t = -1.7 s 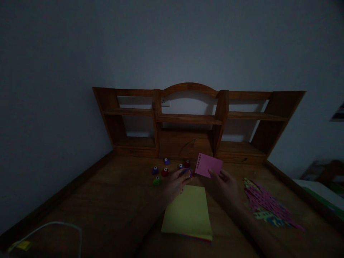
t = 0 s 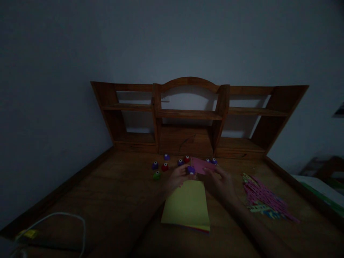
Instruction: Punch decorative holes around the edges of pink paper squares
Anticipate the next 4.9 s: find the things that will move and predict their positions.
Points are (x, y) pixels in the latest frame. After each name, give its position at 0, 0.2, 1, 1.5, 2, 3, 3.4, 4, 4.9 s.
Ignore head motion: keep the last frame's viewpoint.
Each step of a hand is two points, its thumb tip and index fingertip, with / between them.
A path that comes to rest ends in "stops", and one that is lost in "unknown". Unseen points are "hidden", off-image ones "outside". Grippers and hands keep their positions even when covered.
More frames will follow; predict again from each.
left hand: (195, 176)/(195, 168) (195, 177)/(194, 167) (196, 178)/(195, 170) (196, 177)/(194, 171) (198, 184)/(196, 174) stops

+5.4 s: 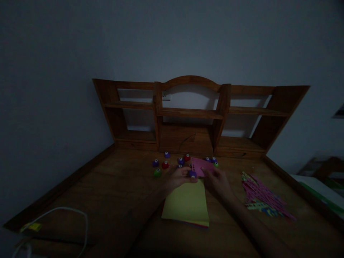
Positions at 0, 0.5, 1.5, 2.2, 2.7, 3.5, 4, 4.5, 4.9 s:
purple craft punch: (192, 174) (192, 174) (192, 175) (184, 163) (175, 162) (180, 165) (187, 175) (187, 174) (181, 167)
left hand: (197, 181)/(197, 173) (198, 181)/(198, 174) (198, 181)/(198, 175) (184, 158)/(186, 160) (174, 152)/(178, 167) (183, 161)/(183, 172) (189, 167)/(187, 181) (189, 167)/(188, 180) (181, 158)/(182, 171)
right hand: (205, 169)/(203, 171) (205, 169)/(203, 173) (207, 168)/(206, 173) (208, 168)/(210, 177) (208, 168)/(209, 177) (207, 168)/(208, 176) (206, 169)/(208, 177) stops

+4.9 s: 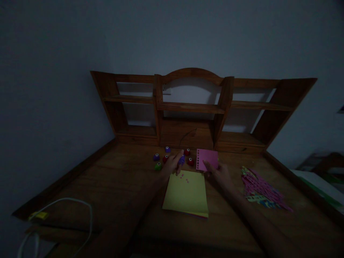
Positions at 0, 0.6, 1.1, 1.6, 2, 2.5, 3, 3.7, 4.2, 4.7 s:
pink paper square: (207, 160) (206, 160) (206, 161) (205, 161) (206, 161) (206, 161) (205, 161) (209, 158) (201, 163) (199, 162)
purple craft punch: (181, 161) (177, 159) (183, 168) (170, 151) (174, 159) (170, 154) (172, 156) (174, 158) (172, 156) (172, 156)
left hand: (182, 152)/(183, 165) (181, 151)/(179, 163) (189, 170)/(187, 169) (176, 150)/(175, 150) (177, 160)/(175, 158) (175, 156)/(172, 153) (172, 157)/(174, 154) (178, 155)/(180, 154) (191, 164)/(193, 167) (191, 168)/(192, 173)
right hand: (207, 162)/(209, 172) (207, 162)/(208, 171) (206, 163)/(206, 172) (205, 163)/(207, 173) (205, 163)/(208, 172) (205, 164)/(207, 173) (205, 163)/(207, 172) (209, 161)/(209, 169) (202, 166)/(204, 171) (202, 165)/(202, 170)

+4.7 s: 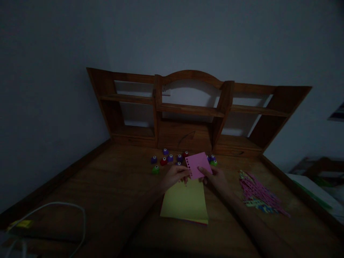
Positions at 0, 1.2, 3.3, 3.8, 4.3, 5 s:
pink paper square: (198, 166) (195, 168) (186, 160) (187, 162) stops
green craft punch: (214, 163) (214, 163) (203, 168) (205, 167) (201, 169) (197, 173)
left hand: (191, 171)/(191, 177) (175, 157)/(189, 177) (188, 166)/(189, 173) (192, 169)/(193, 174) (191, 168)/(191, 174) (193, 170)/(191, 171)
right hand: (202, 168)/(201, 174) (201, 170)/(201, 179) (207, 168)/(206, 165) (208, 164)/(201, 162) (204, 168)/(200, 166) (200, 174)/(196, 172)

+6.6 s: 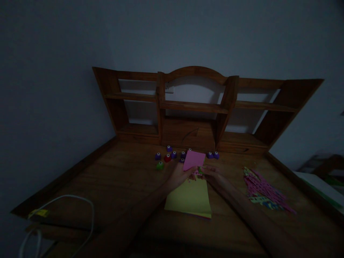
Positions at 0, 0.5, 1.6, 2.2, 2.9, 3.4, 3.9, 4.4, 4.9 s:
green craft punch: (200, 170) (199, 170) (200, 168) (200, 168) (200, 169) (200, 169) (201, 168) (205, 165) (215, 161)
left hand: (198, 167)/(196, 171) (197, 167)/(196, 171) (197, 167)/(196, 172) (198, 167)/(196, 172) (197, 167)/(196, 173) (198, 168)/(197, 173) (201, 173)/(202, 178) (196, 166)/(196, 171) (196, 167)/(196, 170)
right hand: (201, 170)/(199, 170) (201, 170)/(198, 169) (203, 167)/(198, 167) (202, 168)/(199, 168) (202, 168)/(198, 168) (202, 169)/(199, 169) (203, 167)/(200, 169) (208, 162)/(202, 163) (213, 162)/(212, 158)

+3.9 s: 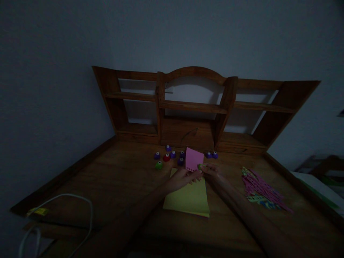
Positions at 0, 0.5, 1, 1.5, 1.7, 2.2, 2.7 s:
green craft punch: (200, 167) (204, 165) (214, 161) (210, 163) stops
left hand: (199, 173)/(201, 177) (195, 165)/(195, 170) (195, 166)/(195, 169) (194, 167)/(194, 170) (194, 168)/(195, 170) (195, 168)/(196, 173) (195, 169)/(196, 173)
right hand: (201, 167)/(199, 168) (207, 161)/(201, 163) (211, 162)/(211, 158) (208, 165)/(209, 160) stops

